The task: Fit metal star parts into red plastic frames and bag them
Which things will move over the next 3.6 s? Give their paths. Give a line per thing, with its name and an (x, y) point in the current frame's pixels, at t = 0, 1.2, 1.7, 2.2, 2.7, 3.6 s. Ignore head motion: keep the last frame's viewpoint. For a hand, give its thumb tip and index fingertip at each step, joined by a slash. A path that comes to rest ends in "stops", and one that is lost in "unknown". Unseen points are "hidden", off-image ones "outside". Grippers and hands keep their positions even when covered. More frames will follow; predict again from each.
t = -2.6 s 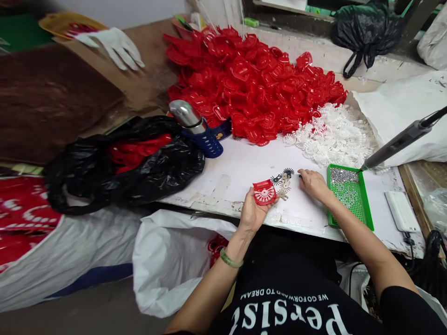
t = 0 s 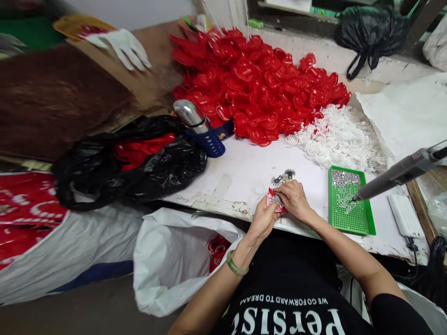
red plastic frame: (276, 200) (242, 184) (303, 211) (324, 217) (317, 215) (317, 213)
dark metal star part: (277, 199) (244, 186) (303, 212) (323, 218) (317, 216) (317, 214)
grey electric screwdriver: (395, 175) (395, 175) (394, 176) (403, 187) (386, 188) (383, 190)
left hand: (282, 199)/(279, 194) (246, 187)/(241, 185) (307, 212)/(303, 207) (329, 219)/(323, 215) (323, 216)/(318, 214) (323, 214)/(318, 212)
right hand: (277, 191)/(272, 190) (284, 161)/(278, 151) (377, 181)/(378, 168) (368, 190)/(377, 177) (359, 188)/(360, 177) (355, 190)/(360, 177)

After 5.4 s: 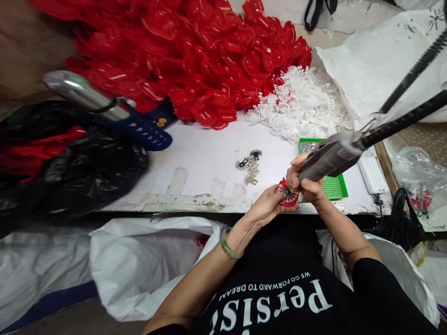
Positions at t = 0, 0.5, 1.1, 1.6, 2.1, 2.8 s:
red plastic frame: (288, 194) (203, 199) hidden hidden hidden hidden
dark metal star part: (288, 194) (203, 202) hidden hidden hidden hidden
grey electric screwdriver: (328, 158) (327, 142) (320, 110) (313, 80) stops
left hand: (292, 193)/(292, 189) (202, 193)/(209, 194) (176, 239)/(165, 239) (184, 180)/(177, 171) (190, 179)/(187, 174) (189, 174)/(185, 172)
right hand: (303, 181)/(296, 162) (317, 143)/(327, 133) (267, 193)/(266, 189) (265, 192)/(263, 186) (251, 177)/(248, 171) (252, 157)/(252, 143)

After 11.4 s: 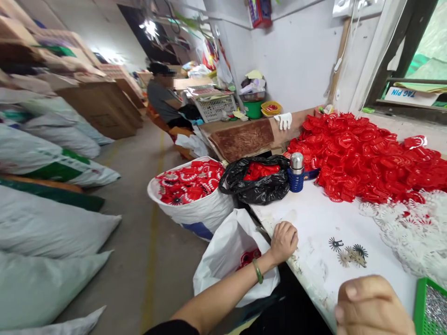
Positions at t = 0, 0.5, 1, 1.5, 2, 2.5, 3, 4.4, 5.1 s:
left hand: (295, 234)/(297, 237) (295, 234)/(297, 236) (262, 180)/(277, 176) (275, 177)/(298, 171) (272, 184)/(292, 181) (288, 192)/(304, 191) (293, 194)/(309, 194) unknown

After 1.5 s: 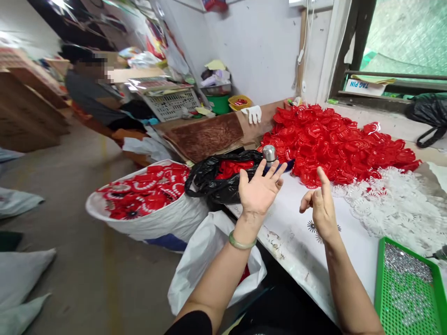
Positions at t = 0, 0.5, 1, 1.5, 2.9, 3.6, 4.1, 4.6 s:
left hand: (242, 167)/(265, 159) (240, 176)/(261, 169) (259, 182)/(275, 178) (265, 183)/(280, 181) unknown
right hand: (306, 191)/(307, 171) (283, 223)/(280, 205) (326, 186)/(340, 167) (302, 202)/(307, 177) (288, 210)/(286, 198) (310, 229)/(305, 213) (282, 223)/(285, 187) (241, 222)/(243, 183)

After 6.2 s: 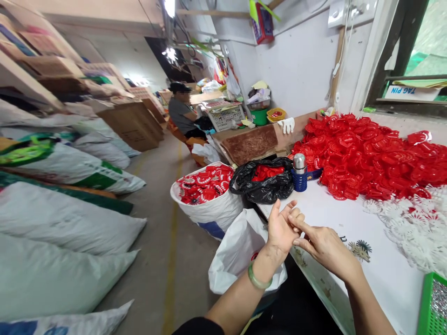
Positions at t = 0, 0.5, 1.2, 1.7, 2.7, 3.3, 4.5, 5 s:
left hand: (280, 200)/(294, 205) (275, 199)/(288, 202) (324, 224)/(315, 194) (326, 232)/(318, 200) (303, 277)/(311, 237) (300, 276)/(312, 237) (306, 276)/(314, 236) (306, 275)/(313, 235)
right hand: (295, 241)/(290, 216) (298, 237)/(302, 203) (321, 223)/(325, 193) (323, 225)/(328, 196) (345, 227)/(350, 206) (351, 226)/(353, 205) (346, 226)/(351, 206) (345, 227)/(348, 206)

